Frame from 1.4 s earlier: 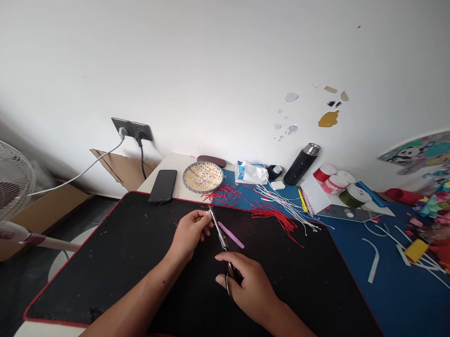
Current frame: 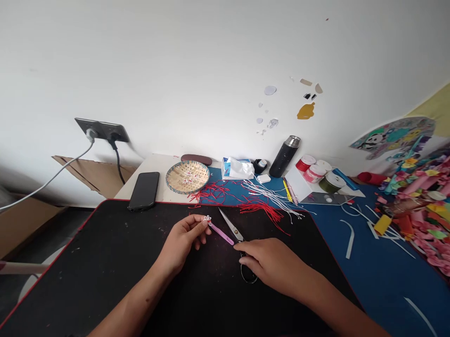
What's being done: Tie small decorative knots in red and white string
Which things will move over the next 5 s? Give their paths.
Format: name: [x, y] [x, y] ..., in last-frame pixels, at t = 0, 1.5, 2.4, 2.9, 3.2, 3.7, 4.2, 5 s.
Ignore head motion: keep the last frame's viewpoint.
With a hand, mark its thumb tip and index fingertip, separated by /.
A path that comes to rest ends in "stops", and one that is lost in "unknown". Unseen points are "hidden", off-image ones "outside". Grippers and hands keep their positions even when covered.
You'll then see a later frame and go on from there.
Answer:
metal scissors with black handles: [240, 241] [236, 233] stops
small red and white string knot: [207, 219] [217, 229] stops
left hand: [212, 220]/[209, 225] [221, 232]/[217, 230] [220, 228]/[217, 233] [225, 235]/[220, 234] [222, 231]/[217, 233] [222, 231]/[218, 231] [221, 230]/[216, 231] [220, 234]/[218, 224]
right hand: [243, 259]/[231, 252] [218, 229]/[217, 235] [220, 231]/[219, 237] [221, 230]/[219, 236] [220, 231]/[217, 236] [219, 233]/[217, 240] [219, 233]/[216, 240] [221, 231]/[218, 237]

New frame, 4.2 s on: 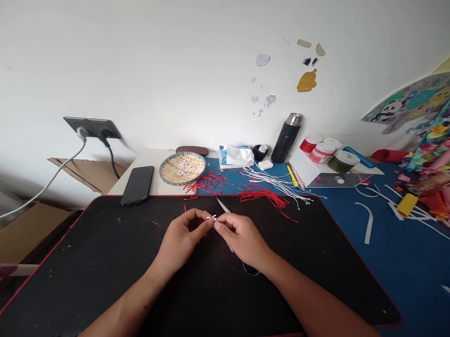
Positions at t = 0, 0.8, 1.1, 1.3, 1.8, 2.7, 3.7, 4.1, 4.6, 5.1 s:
right hand: [214, 223]/[212, 231] [216, 220]/[214, 227] [214, 221]/[212, 230] [215, 220]/[212, 228] [221, 213]/[216, 217] [220, 214]/[216, 220] [217, 216]/[215, 224] [217, 217]/[217, 225] [217, 216]/[216, 225] [215, 219]/[216, 227]

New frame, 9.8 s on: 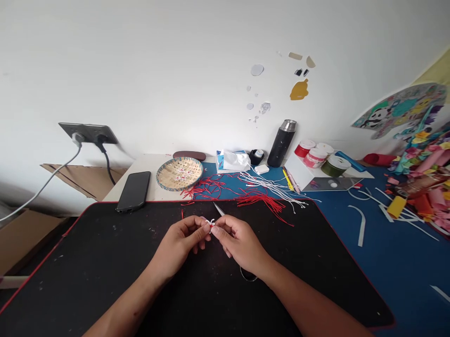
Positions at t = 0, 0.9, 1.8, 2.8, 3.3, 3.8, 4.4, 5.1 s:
left hand: [213, 224]/[209, 233] [212, 226]/[211, 224] [208, 222]/[207, 222] [218, 232]/[210, 228] stops
right hand: [212, 227]/[212, 234] [214, 225]/[209, 228] [213, 225]/[211, 234] [216, 219]/[213, 227] [216, 219]/[214, 228] [216, 220]/[212, 227] [216, 219]/[213, 228] [214, 223]/[213, 231]

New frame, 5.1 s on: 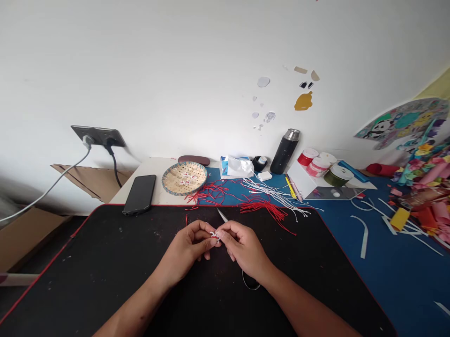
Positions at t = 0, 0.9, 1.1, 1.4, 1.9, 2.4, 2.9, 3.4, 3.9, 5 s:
small red and white string knot: [215, 236] [215, 239] [215, 238] [216, 238] [215, 235] [215, 236] [215, 238] [213, 237] [201, 220] [195, 173]
left hand: [222, 239]/[214, 235] [222, 239]/[212, 237] [222, 239]/[212, 238] [224, 241]/[212, 238] [220, 236]/[213, 234] [221, 241]/[216, 230] [220, 234]/[215, 237] [219, 233]/[212, 241] [204, 215]/[199, 219] [197, 172]/[195, 177]
right hand: [218, 230]/[216, 238] [217, 232]/[213, 239] [217, 233]/[213, 240] [217, 232]/[213, 239] [217, 232]/[213, 235] [218, 231]/[216, 237] [216, 234]/[215, 241] [216, 235]/[214, 243] [216, 235]/[211, 240] [211, 251]/[205, 251]

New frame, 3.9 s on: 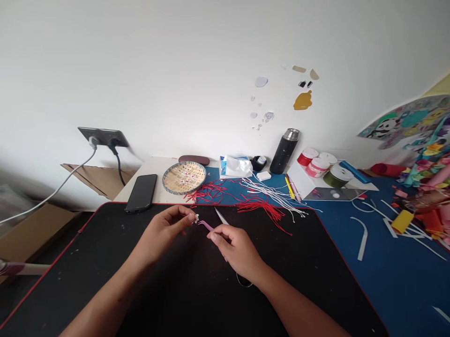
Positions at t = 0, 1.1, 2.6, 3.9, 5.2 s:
small red and white string knot: [196, 219] [193, 173] hidden hidden hidden
length of white string: hidden hidden [270, 192] [265, 196] [194, 214]
left hand: [198, 215]/[194, 218] [195, 172]/[193, 176] [207, 208]/[206, 213] [208, 208]/[206, 214] [194, 199]/[198, 207]
right hand: [211, 234]/[206, 238] [206, 248]/[200, 248] [287, 203]/[285, 203] [282, 218]/[281, 226] [207, 256]/[208, 263]

